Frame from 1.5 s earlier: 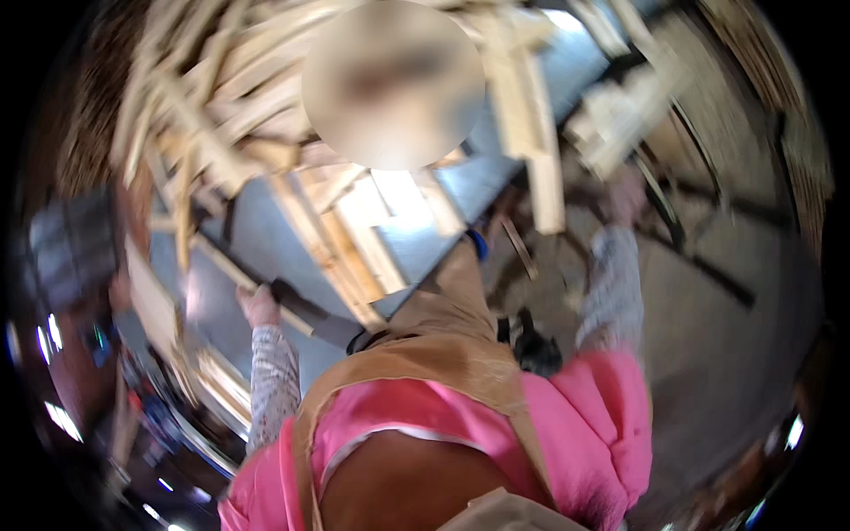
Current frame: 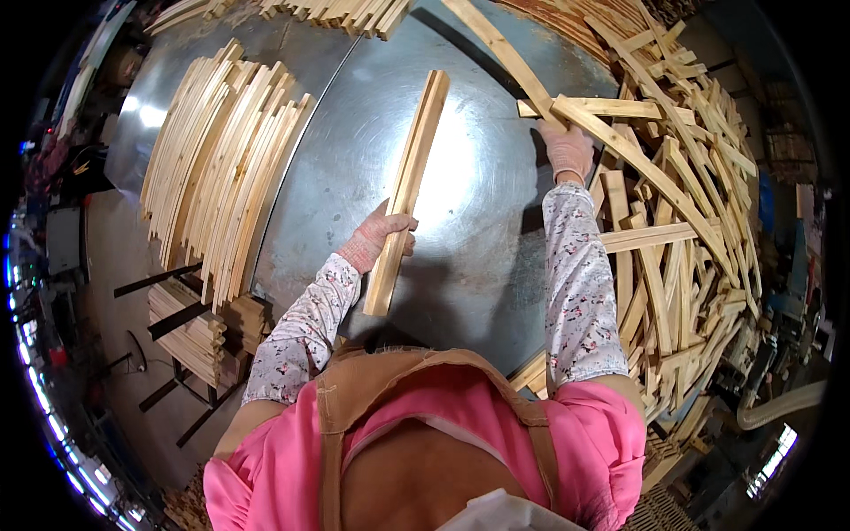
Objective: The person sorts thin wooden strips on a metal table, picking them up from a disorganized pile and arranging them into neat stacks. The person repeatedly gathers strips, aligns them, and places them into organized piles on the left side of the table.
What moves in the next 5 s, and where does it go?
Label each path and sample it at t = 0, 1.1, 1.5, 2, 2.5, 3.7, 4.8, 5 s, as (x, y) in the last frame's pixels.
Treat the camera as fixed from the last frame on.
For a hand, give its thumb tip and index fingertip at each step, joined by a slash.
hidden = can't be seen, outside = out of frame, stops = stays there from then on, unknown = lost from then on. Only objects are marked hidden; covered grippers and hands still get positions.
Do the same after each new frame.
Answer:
wooden strip 1: (406, 192) (247, 239) (272, 205) hidden hidden hidden hidden hidden
wooden strip 2: (502, 53) (305, 182) hidden hidden hidden hidden hidden hidden
wooden strip 3: hidden hidden hidden (647, 12) (615, 73) (385, 137) (350, 70) (331, 167)
wooden strip 4: (591, 108) (591, 108) (591, 108) (591, 108) (584, 153) (290, 275) (216, 182) (208, 188)
wooden strip 6: hidden hidden hidden hidden (597, 147) (425, 225) (182, 226) (182, 226)
left hand: (410, 220)/(413, 204) (239, 250)/(265, 246) (279, 225)/(301, 218) (459, 197)/(448, 172) (539, 133)/(545, 112) (264, 340)/(275, 318) (235, 286)/(251, 272) (234, 278)/(242, 263)
right hand: (545, 121)/(572, 133) (286, 231)/(324, 201) (311, 280)/(318, 263) (640, 83)/(666, 90) (628, 145)/(641, 131) (421, 268)/(433, 251) (384, 157)/(400, 126) (315, 263)/(354, 226)

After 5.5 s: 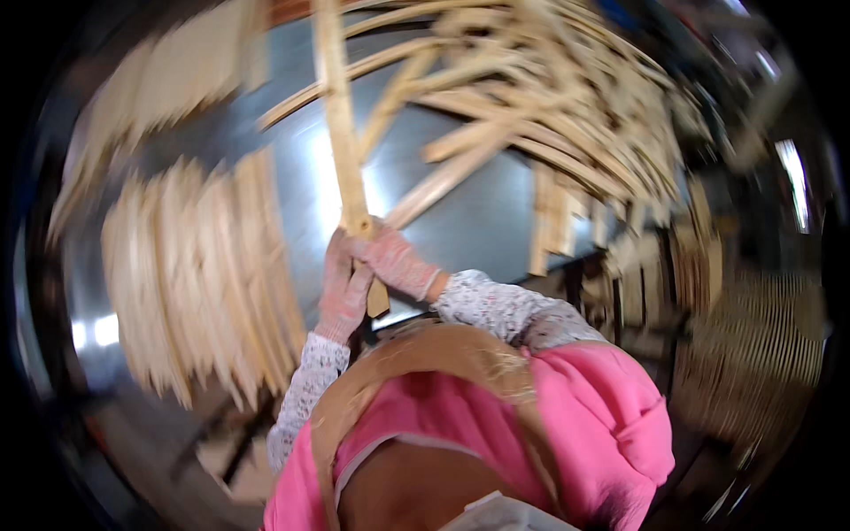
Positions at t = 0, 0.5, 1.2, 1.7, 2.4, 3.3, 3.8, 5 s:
wooden strip 4: (340, 126) (678, 260) hidden hidden hidden hidden hidden hidden
wooden strip 5: hidden hidden hidden (329, 258) (327, 220) (288, 250) hidden hidden
pinkish wooden strip: (449, 177) (449, 177) (449, 177) (449, 177) (286, 260) (236, 249) hidden hidden
wooden strip 8: (389, 104) (389, 104) (389, 104) (389, 104) (389, 104) (389, 104) (360, 76) (337, 93)
wooden strip 9: hidden hidden hidden hidden hidden hidden (464, 59) (405, 138)
left hand: (371, 268)/(346, 235) (577, 280)/(570, 261) (562, 252)/(553, 242) (345, 294)/(313, 286) (333, 254)/(316, 242) (266, 309)/(244, 297) (326, 156)/(306, 132) (327, 171)/(314, 164)
right hand: (353, 250)/(348, 236) (639, 277)/(635, 277) (613, 257)/(611, 257) (510, 247)/(498, 233) (309, 225)/(319, 201) (271, 258)/(301, 246) (403, 106)/(393, 96) (391, 130)/(395, 122)

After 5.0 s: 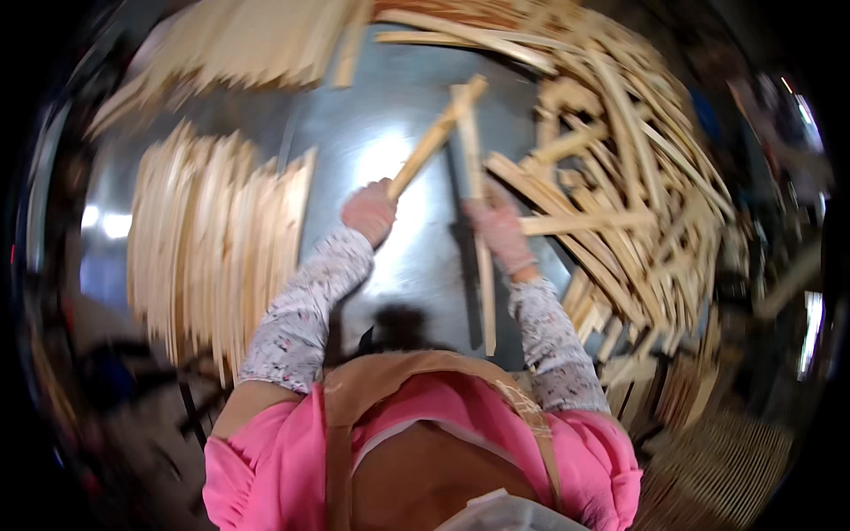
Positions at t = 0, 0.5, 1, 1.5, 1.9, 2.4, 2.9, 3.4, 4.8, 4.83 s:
wooden strip 9: (478, 212) (333, 173) hidden hidden hidden hidden hidden hidden hidden hidden
wooden strip 10: (584, 223) (584, 223) (572, 226) (550, 227) (514, 219) (514, 219) (514, 219) (514, 219) hidden hidden
wooden strip 11: hidden hidden hidden (601, 128) (596, 102) (446, 232) hidden hidden hidden hidden
wooden strip 12: hidden hidden hidden hidden hidden (666, 161) (576, 116) (491, 215) hidden hidden
wooden strip 13: hidden hidden hidden hidden hidden hidden hidden hidden (192, 242) (179, 262)
bundle of wooden strips: (246, 265) (246, 265) (246, 265) (246, 265) (246, 265) (246, 265) (246, 265) (246, 265) (289, 280) (289, 279)
left hand: (390, 204)/(380, 190) (336, 299)/(299, 267) (186, 298)/(161, 279) (496, 286)/(491, 273) (471, 254)/(467, 251) (454, 243)/(453, 241) (286, 333)/(256, 329) (476, 248)/(471, 245) (204, 289)/(198, 279) (192, 288)/(185, 277)
right hand: (468, 201)/(474, 189) (312, 199)/(322, 192) (537, 247)/(537, 219) (550, 233)/(552, 222) (588, 162)/(600, 154) (579, 215)/(573, 189) (628, 149)/(621, 128) (615, 196)/(604, 166) (321, 267)/(358, 233) (319, 269)/(357, 233)

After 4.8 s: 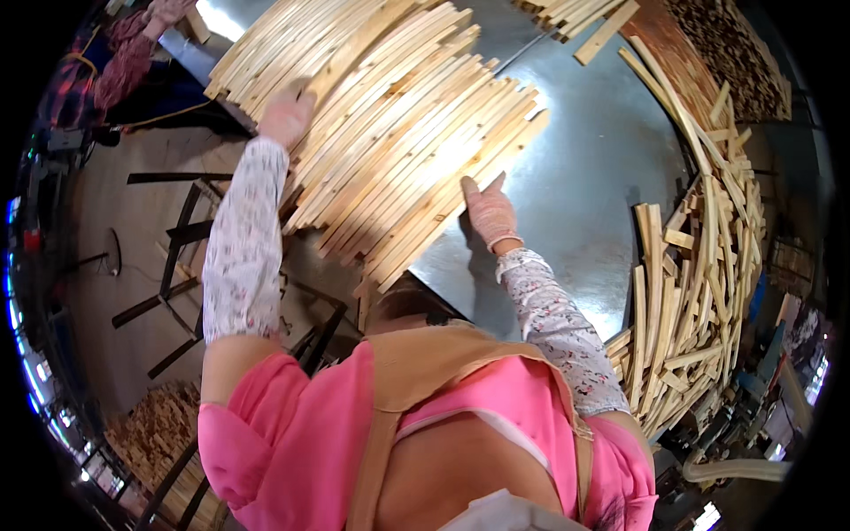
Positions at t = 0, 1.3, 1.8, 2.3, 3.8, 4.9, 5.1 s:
wooden strip 13: (343, 64) (306, 69) (306, 69) (306, 69) hidden hidden hidden
bundle of wooden strips: (418, 166) (477, 180) (483, 190) (477, 181) (474, 179) (482, 180) (527, 124)
wooden strip 14: hidden (564, 180) (564, 192) (567, 180) (311, 78) hidden hidden
left hand: (316, 102)/(312, 86) (407, 175)/(401, 147) (492, 66)/(481, 65) (468, 49)/(461, 44) (341, 68)/(327, 56) (445, 77)/(435, 59) outside
right hand: (463, 180)/(508, 176) (543, 230)/(555, 215) (562, 206)/(576, 193) (564, 150)/(555, 146) (588, 198)/(599, 197) (584, 151)/(595, 131) (681, 104)/(695, 83)

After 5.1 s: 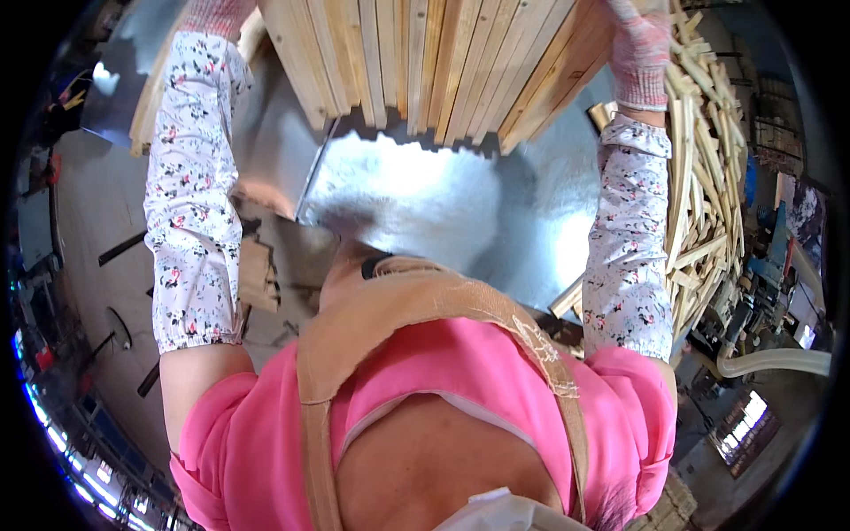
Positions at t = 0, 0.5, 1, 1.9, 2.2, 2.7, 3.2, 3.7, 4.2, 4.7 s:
bundle of wooden strips: (432, 60) (436, 73) (380, 114) (383, 118) (383, 118) (383, 118) (383, 118) (383, 118) (383, 118) (374, 120)
wooden strip 15: hidden hidden hidden (362, 55) (313, 73) (286, 68) (216, 66) hidden hidden hidden
wooden strip 16: hidden hidden hidden hidden (380, 116) (365, 98) (350, 86) (291, 52) (244, 70) hidden
left hand: outside (279, 27)/(301, 4) (284, 124)/(288, 99) (342, 149)/(355, 141) (293, 136)/(318, 129) (260, 127)/(278, 131) (203, 109)/(196, 91) (217, 111)/(203, 82) (214, 104)/(196, 78) (213, 110)/(194, 83)
right hand: outside (581, 97)/(575, 62) (455, 173)/(466, 155) outside (395, 5)/(406, 3) (356, 63)/(383, 54) (341, 89)/(332, 104) (302, 41)/(285, 40) (235, 60)/(226, 48) (444, 130)/(476, 124)

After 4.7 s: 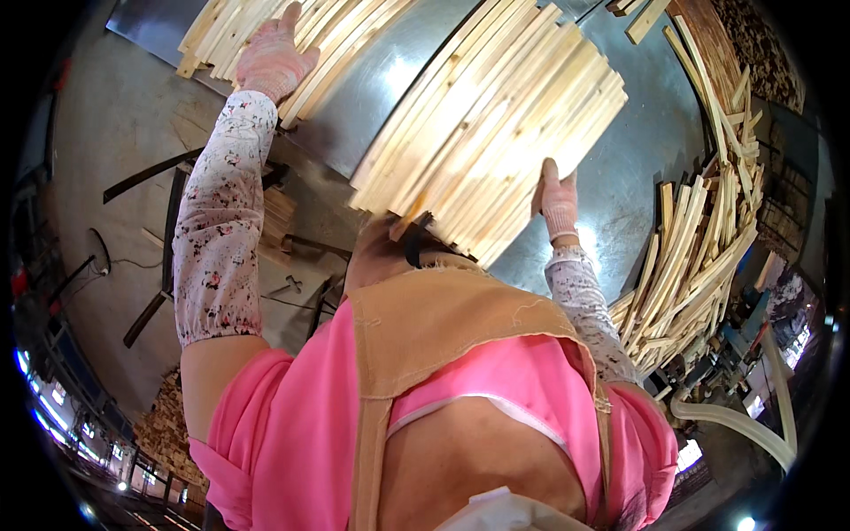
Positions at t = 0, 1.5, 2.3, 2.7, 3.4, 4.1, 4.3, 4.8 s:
bundle of wooden strips: (485, 126) (464, 121) (442, 64) (438, 42) stops
wooden strip 17: hidden hidden hidden (483, 73) (708, 63) (717, 64) (701, 45) (682, 13)
wooden strip 18: hidden hidden hidden hidden (733, 168) (697, 198) (684, 201) (684, 201)
wooden strip 19: hidden hidden hidden hidden hidden (722, 111) (720, 100) (691, 54)
left hand: (309, 51)/(291, 9) (318, 57)/(300, 22) (367, 104)/(351, 49) (433, 146)/(423, 108) (340, 119)/(318, 55) (673, 103)/(673, 72) (654, 72)/(657, 50) (628, 24)/(633, 10)
right hand: (547, 161)/(567, 160) (546, 64)/(580, 37) (525, 58)/(541, 48) outside (495, 139)/(497, 113) (675, 187)/(682, 180) (715, 153)/(730, 140) (705, 111)/(717, 100)

